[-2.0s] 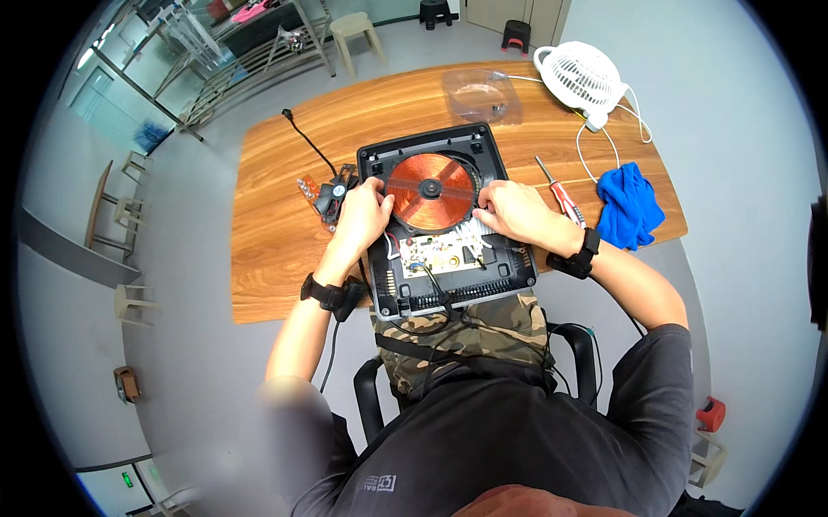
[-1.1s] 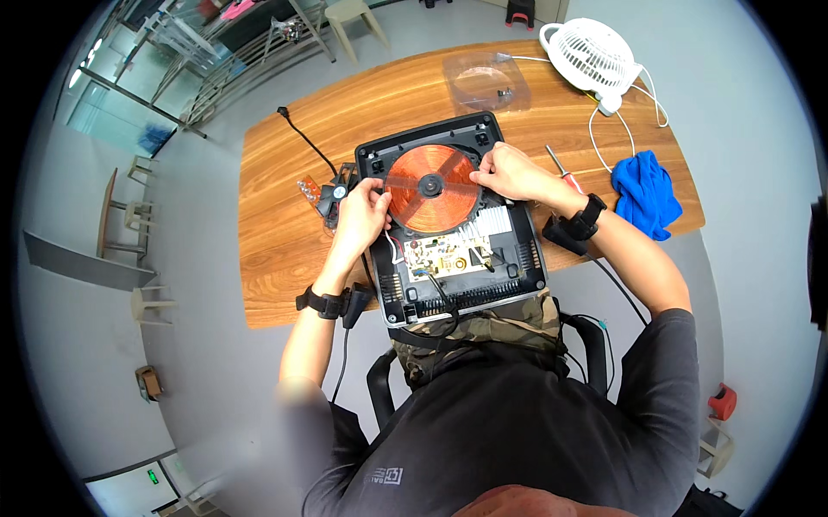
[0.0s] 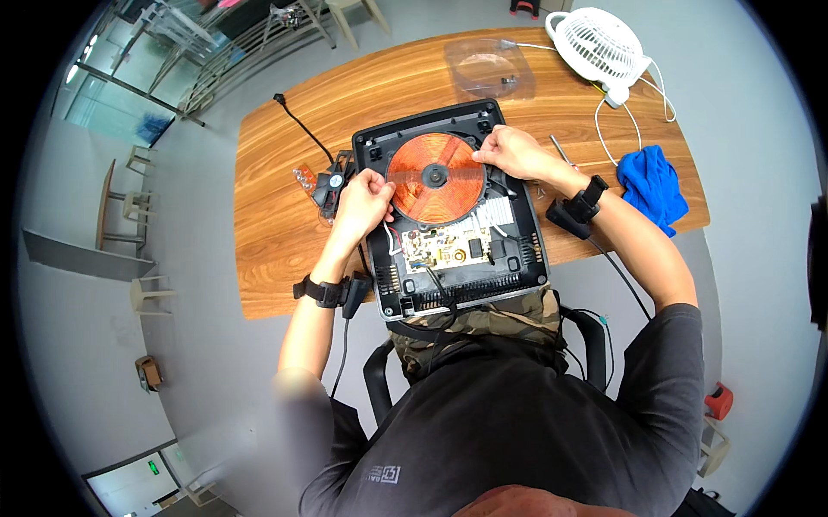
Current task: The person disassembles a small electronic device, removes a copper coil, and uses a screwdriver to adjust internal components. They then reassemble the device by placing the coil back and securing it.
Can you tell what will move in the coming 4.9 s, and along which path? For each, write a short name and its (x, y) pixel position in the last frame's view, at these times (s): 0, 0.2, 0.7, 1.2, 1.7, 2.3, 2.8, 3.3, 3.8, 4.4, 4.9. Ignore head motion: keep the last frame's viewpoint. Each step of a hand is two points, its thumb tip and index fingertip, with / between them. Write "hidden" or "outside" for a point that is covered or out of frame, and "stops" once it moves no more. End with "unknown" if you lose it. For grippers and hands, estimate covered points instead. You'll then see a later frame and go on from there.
left hand: (392, 183)/(385, 191) (391, 186)/(384, 194) (389, 187)/(382, 194) (389, 189)/(382, 196) (433, 195)/(432, 173) (428, 180)/(432, 170) (433, 187)/(436, 173) (427, 182)/(431, 172) (433, 183)/(434, 176) stops

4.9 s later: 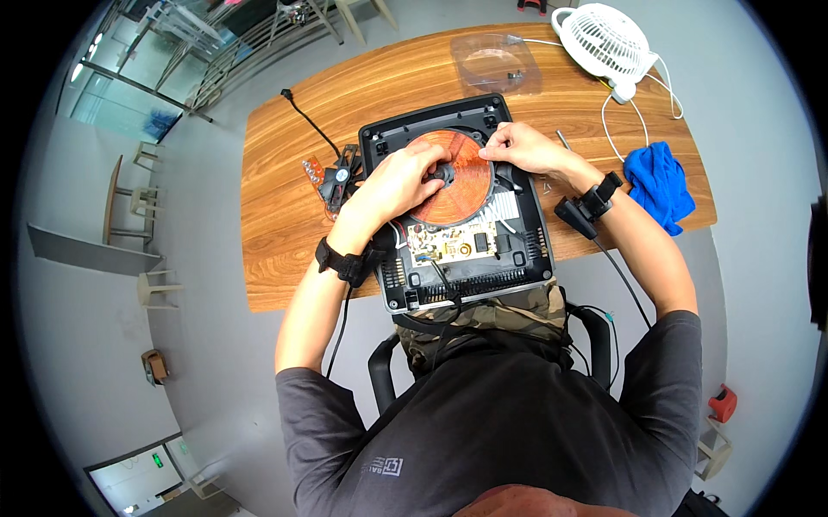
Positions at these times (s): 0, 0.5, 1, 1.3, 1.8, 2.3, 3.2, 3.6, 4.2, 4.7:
round copper induction coil: (444, 174) (445, 175) (444, 176) (444, 176) (446, 181) (445, 183) (443, 181) (442, 178) (450, 165) (480, 230)
left hand: (438, 183)/(440, 166) (439, 178)/(441, 169) (440, 175)/(440, 171) (442, 175)/(439, 174) (441, 180)/(439, 174) (442, 175)/(442, 172) (391, 166)/(379, 159) (383, 177)/(389, 178) (390, 159)/(397, 155) (433, 261)/(420, 242)
right hand: (479, 155)/(489, 157) (482, 160)/(490, 158) (483, 160)/(487, 160) (481, 160)/(486, 160) (480, 159)/(483, 160) (481, 163)/(483, 163) (477, 157)/(486, 158) (474, 154)/(482, 154) (490, 145)/(495, 148) (536, 223)/(518, 195)

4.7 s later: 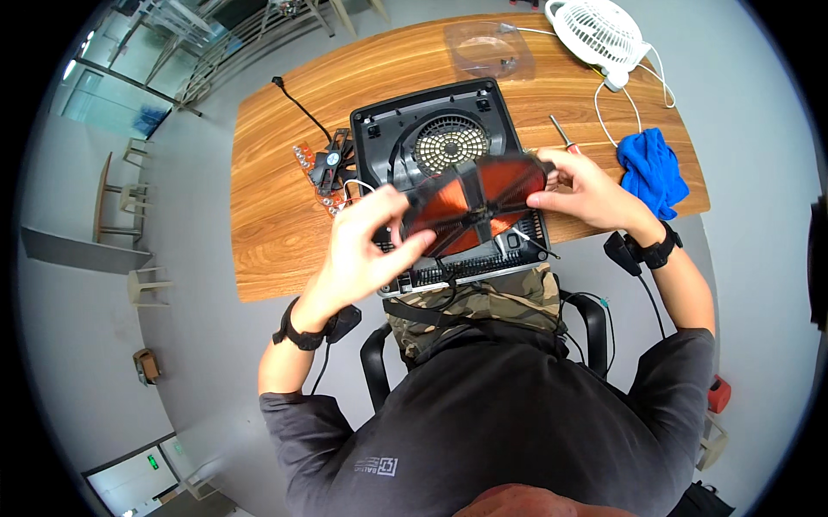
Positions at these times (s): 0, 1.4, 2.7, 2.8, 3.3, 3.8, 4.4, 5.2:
round copper induction coil: (476, 207) (460, 178) (491, 144) (490, 146) (495, 140) (482, 146) (452, 159) (437, 179)
left hand: (428, 238)/(415, 218) (410, 160)/(408, 149) (425, 151)/(434, 149) (427, 158)/(433, 157) (443, 176)/(435, 168) (435, 171)/(439, 154) (422, 172)/(430, 160) (418, 179)/(427, 166)
right hand: (532, 202)/(514, 174) (516, 182)/(527, 191) (531, 142)/(521, 147) (531, 142)/(522, 147) (533, 137)/(524, 142) (523, 141)/(511, 145) (492, 147)/(482, 148) (475, 157)/(461, 156)

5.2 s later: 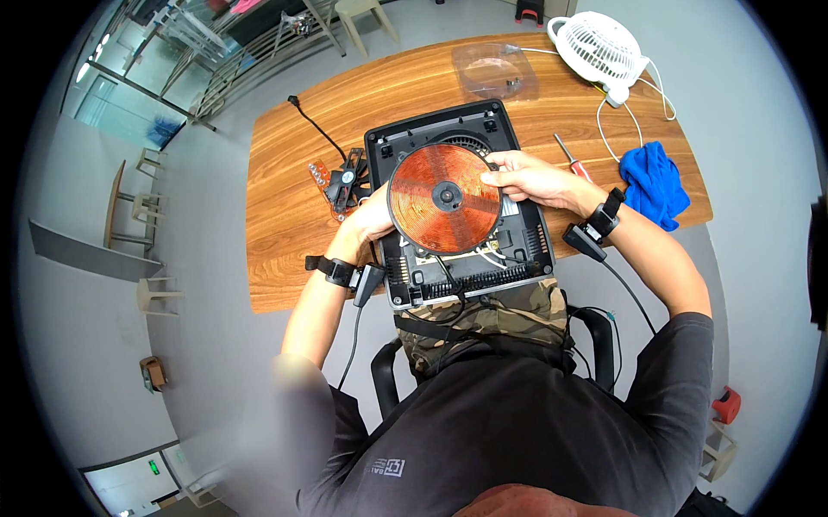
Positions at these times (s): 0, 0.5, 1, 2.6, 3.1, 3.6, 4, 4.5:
round copper induction coil: (446, 196) (446, 202) (448, 200) (448, 212) (451, 213) (452, 213) stops
right hand: (482, 176)/(469, 175) (477, 181)/(468, 182) (481, 181)/(475, 182) (455, 197)/(455, 179) (458, 196)/(457, 177) (459, 194)/(458, 180) (456, 190)/(455, 175) (459, 186)/(457, 177)

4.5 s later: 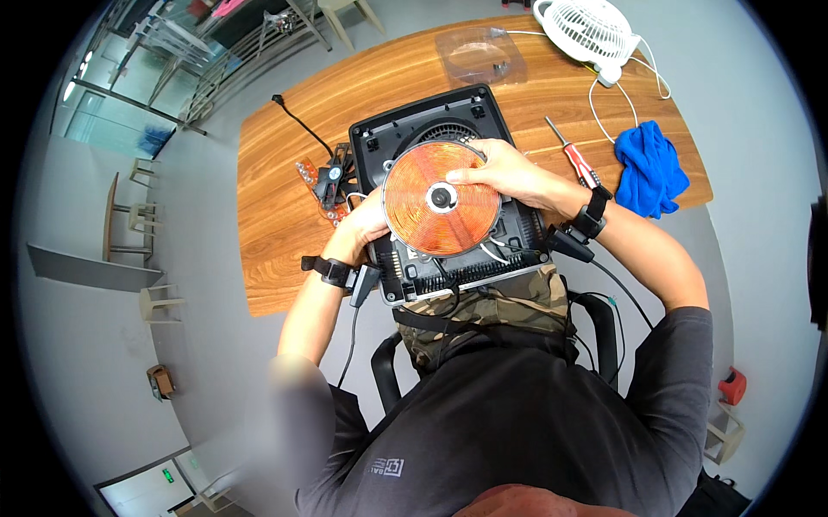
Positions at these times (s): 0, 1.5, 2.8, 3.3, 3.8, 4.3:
round copper induction coil: (441, 198) (446, 194) (447, 189) (452, 179) (448, 185) (444, 184)
left hand: (419, 189)/(431, 179) (435, 188)/(440, 180) (430, 192)/(440, 177) (408, 165)/(404, 151) (403, 162)/(402, 172) (401, 163)/(398, 174)
right hand: (447, 176)/(445, 167) (451, 171)/(451, 162) (453, 167)/(452, 163) (459, 159)/(458, 158) (468, 144)/(470, 164) (465, 141)/(464, 160)

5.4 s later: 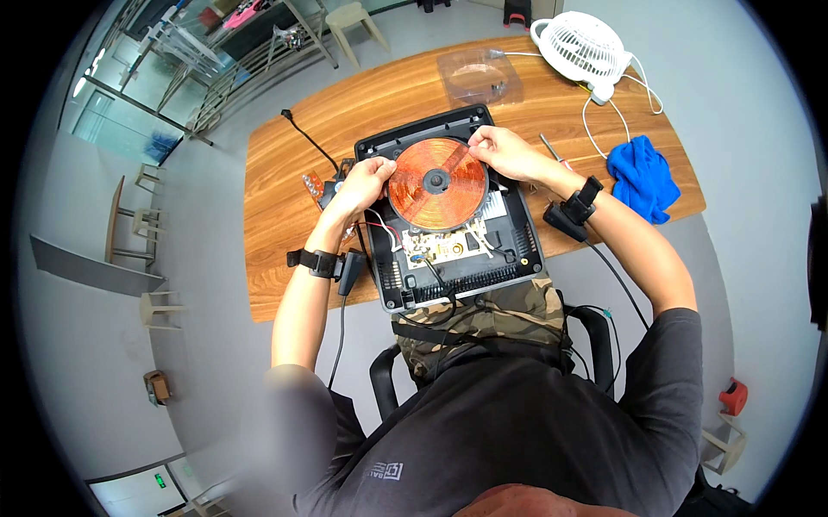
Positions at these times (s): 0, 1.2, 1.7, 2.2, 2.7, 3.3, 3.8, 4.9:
left hand: (396, 163)/(399, 176) (397, 167)/(389, 179) (400, 171)/(389, 176) (401, 185)/(391, 180) (397, 170)/(395, 181) (411, 154)/(408, 156) (388, 164)/(384, 165) (383, 172)/(380, 176)
right hand: (468, 152)/(471, 151) (465, 154)/(470, 150) (498, 203)/(505, 193) (494, 209)/(500, 197) (499, 206)/(505, 196) (498, 210)/(505, 201) (481, 191)/(486, 181) (481, 184)/(484, 175)

